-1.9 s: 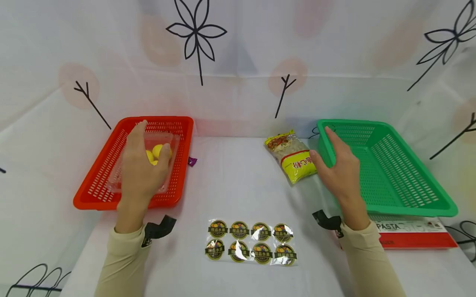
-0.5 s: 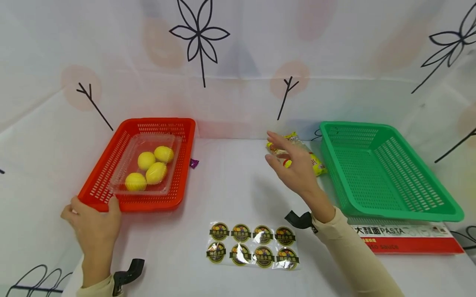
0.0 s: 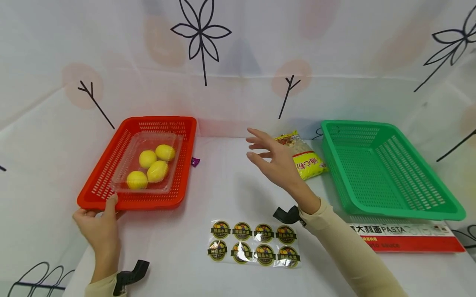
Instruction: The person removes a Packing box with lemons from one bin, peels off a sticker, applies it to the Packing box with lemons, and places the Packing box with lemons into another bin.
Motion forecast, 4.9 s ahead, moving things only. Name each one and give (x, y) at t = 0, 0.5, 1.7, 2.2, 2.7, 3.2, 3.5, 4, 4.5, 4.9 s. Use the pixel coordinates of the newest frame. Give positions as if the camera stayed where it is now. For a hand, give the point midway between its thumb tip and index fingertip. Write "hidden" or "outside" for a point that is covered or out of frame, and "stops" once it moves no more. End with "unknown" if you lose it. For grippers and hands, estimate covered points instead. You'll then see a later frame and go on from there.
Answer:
right hand: (254, 142) (232, 139) (201, 140) (192, 140) (184, 145) (184, 148) (180, 148) (174, 152) (165, 153) (173, 146)

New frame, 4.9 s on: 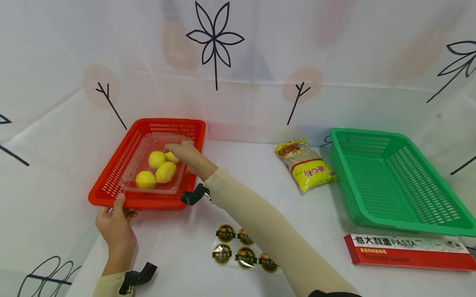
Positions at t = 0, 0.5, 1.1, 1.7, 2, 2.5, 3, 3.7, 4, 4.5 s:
clear plastic box of lemons: (157, 163) (157, 163) (156, 164) (153, 164) (152, 163) (147, 160) (147, 155) (149, 154) (151, 155) (154, 156)

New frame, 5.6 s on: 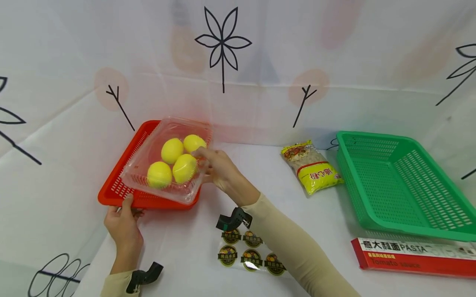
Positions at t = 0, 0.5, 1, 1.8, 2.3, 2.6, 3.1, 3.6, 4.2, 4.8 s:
clear plastic box of lemons: (170, 160) (179, 161) (187, 163) (205, 165) (213, 165) (219, 167) (228, 168) (237, 170) (244, 179) (248, 182)
right hand: (200, 155) (213, 154) (222, 156) (239, 159) (245, 161) (252, 162) (261, 164) (268, 166) (269, 174) (275, 182)

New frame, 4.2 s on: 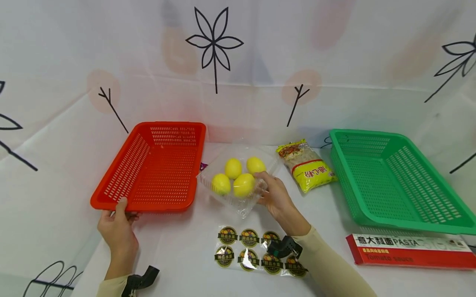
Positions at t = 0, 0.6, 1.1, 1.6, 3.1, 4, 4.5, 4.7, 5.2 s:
clear plastic box of lemons: (239, 179) (242, 182) (243, 183) (243, 185) (246, 187) stops
left hand: (126, 197) (126, 197) (125, 197) (124, 198) (151, 215) (219, 211) (223, 203) (221, 202) (218, 199)
right hand: (264, 174) (270, 182) (274, 183) (279, 187) (288, 177) (289, 186) (291, 190) stops

